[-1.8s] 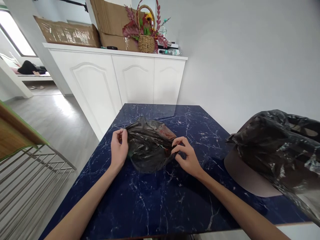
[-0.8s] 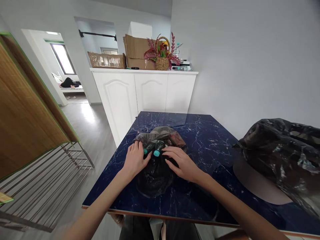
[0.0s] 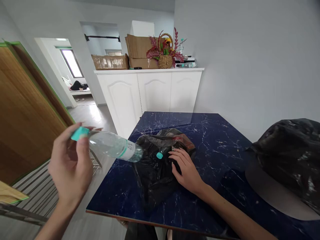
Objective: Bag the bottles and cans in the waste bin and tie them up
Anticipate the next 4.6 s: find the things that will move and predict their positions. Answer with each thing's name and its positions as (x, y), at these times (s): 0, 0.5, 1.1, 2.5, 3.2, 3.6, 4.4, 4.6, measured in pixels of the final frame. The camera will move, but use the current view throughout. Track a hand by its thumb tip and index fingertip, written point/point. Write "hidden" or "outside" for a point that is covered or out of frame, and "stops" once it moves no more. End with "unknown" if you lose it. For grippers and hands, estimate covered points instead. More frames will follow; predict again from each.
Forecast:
clear bottle with teal cap: (111, 145) (126, 135) (123, 137) stops
clear bottle with teal cap: (162, 152) (162, 152) hidden (113, 149) (116, 146) stops
orange soda can: (175, 154) (175, 154) (175, 154) (175, 154) (175, 154) (177, 156) (182, 161) (180, 194)
left hand: (92, 138)/(85, 123) (125, 123)/(123, 117) (123, 130)/(111, 120) (122, 150)/(112, 143) (114, 157)/(99, 150) (164, 180)/(170, 168) (171, 177)/(178, 162) (179, 196)/(178, 168)
right hand: (173, 165)/(167, 159) (172, 167)/(162, 164) (166, 162)/(166, 164) (181, 170)/(176, 165) (177, 161)/(180, 153) (174, 161)/(172, 157) (183, 166)/(186, 152) (184, 192)/(183, 165)

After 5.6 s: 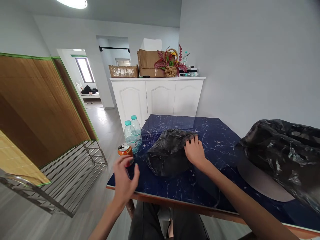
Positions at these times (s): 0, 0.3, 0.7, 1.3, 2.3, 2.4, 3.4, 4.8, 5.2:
black plastic bag: (169, 152) (170, 152) (175, 152) (176, 151) (176, 155) (176, 155) (180, 153) (182, 190) (185, 192)
orange soda can: hidden hidden hidden (191, 158) hidden hidden (120, 165) stops
left hand: (137, 165)/(132, 158) (164, 166)/(169, 158) (167, 167)/(170, 159) (172, 167)/(172, 152) unknown
right hand: (186, 146)/(185, 140) (179, 149)/(179, 145) (186, 144)/(189, 139) (192, 163)/(193, 153) (189, 171)/(184, 154) (189, 171)/(184, 154) (198, 141)/(195, 139) (224, 174)/(209, 162) (220, 175)/(204, 161)

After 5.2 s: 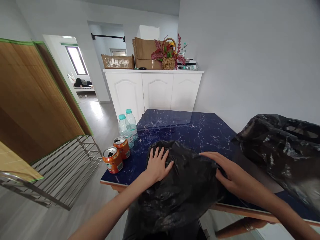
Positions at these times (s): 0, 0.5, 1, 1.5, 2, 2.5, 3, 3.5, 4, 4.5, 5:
black plastic bag: (180, 187) (180, 183) (180, 173) (178, 170) (182, 160) (182, 162) (176, 162) (178, 163) (179, 164) stops
left hand: (174, 163)/(169, 151) (166, 153)/(160, 145) (161, 152)/(157, 142) (155, 161)/(157, 152) (150, 163)/(148, 167) (160, 176)/(166, 165) (147, 193)/(151, 167) (159, 175)/(163, 151) (181, 174)/(185, 162) (172, 174)/(176, 165) (169, 180)/(166, 170)
right hand: (214, 170)/(200, 156) (182, 165)/(179, 153) (185, 219)/(171, 181) (202, 192)/(188, 185) (209, 149)/(208, 144) (168, 162)/(164, 151) (174, 152)/(171, 145) (160, 169)/(155, 162) (180, 151)/(183, 137) (183, 159)/(180, 150) (186, 174)/(178, 171)

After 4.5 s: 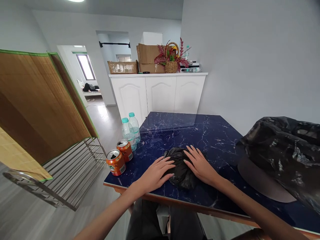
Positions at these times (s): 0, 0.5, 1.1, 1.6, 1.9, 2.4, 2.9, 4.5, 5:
black plastic bag: (181, 168) (182, 166) (179, 169) (181, 169) (185, 169) (192, 149) (224, 145) hidden (244, 143)
gray waste bin: (279, 165) (279, 165) (279, 165) (279, 165) (279, 165) (279, 165) (279, 165) hidden (188, 146)
black bin liner: (286, 152) (286, 152) (286, 152) (286, 152) (286, 152) (286, 152) (286, 152) hidden (189, 129)
left hand: (174, 177)/(178, 168) (170, 183)/(168, 173) (178, 165)/(183, 157) (175, 174)/(180, 163) (169, 170)/(171, 159) (165, 167)/(166, 157) (163, 169)/(164, 157) (167, 170)/(168, 162) (167, 172)/(168, 165)
right hand: (185, 163)/(182, 153) (188, 178)/(180, 174) (180, 172)/(177, 162) (182, 172)/(177, 161) (187, 164)/(189, 156) (198, 148)/(197, 142) (217, 132)/(220, 125) unknown

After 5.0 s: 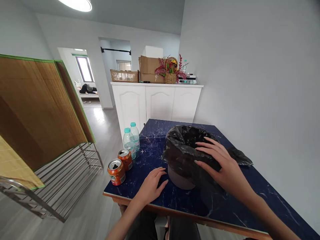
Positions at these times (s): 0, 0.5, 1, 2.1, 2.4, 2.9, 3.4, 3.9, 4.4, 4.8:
clear bottle with teal cap: (135, 136) (135, 136) (135, 136) (194, 126) (185, 134) (182, 142) hidden hidden hidden hidden
clear bottle with teal cap: (130, 143) (130, 143) (130, 143) (130, 143) (130, 143) (130, 143) (130, 143) (137, 142) (209, 126) (194, 148)
left hand: (167, 182)/(168, 175) (167, 181)/(169, 174) (146, 128)/(143, 122) (199, 115)/(197, 105) (190, 128)/(188, 121) (185, 140)/(184, 138) (146, 124)/(143, 118) (136, 126)/(135, 123) (202, 112)/(205, 105) (185, 130)/(187, 125)
right hand: (200, 161)/(197, 151) (212, 179)/(219, 162) (215, 182)/(212, 177) (213, 182)/(208, 179) stops

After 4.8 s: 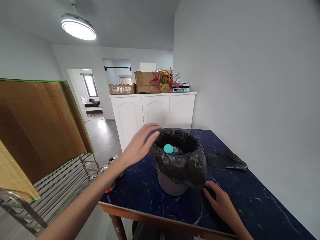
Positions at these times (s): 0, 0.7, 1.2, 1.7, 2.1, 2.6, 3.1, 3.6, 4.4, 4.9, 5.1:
orange soda can: (116, 165) (117, 167) (148, 128) (168, 146) stops
orange soda can: (107, 181) (107, 181) (107, 181) (107, 181) (108, 181) (152, 135) (168, 153) stops
gray waste bin: (175, 165) (175, 165) (175, 165) (175, 165) (175, 165) (175, 165) (175, 165) (175, 165) (169, 175) (166, 179) (166, 179)
black bin liner: (178, 157) (178, 157) (178, 157) (178, 157) (178, 157) (178, 157) (178, 157) (180, 156) (178, 164) (175, 160) (176, 154)
left hand: (158, 135)/(163, 130) (122, 163)/(119, 155) (153, 131)/(146, 116) (122, 157)/(118, 149) (116, 171)/(115, 166) (154, 128)/(149, 121) (161, 126)/(161, 125) (154, 137)/(157, 148) (150, 149)/(153, 154) (146, 141)/(140, 141) (148, 130)/(141, 137)
right hand: (203, 188)/(200, 186) (204, 189)/(201, 184) (204, 189)/(200, 186) (204, 190)/(200, 185) (204, 190)/(200, 185) (204, 189)/(200, 185) (204, 188)/(200, 183) (204, 187)/(201, 185) (202, 189)/(199, 185) (208, 142)/(201, 145) (201, 133)/(206, 126)

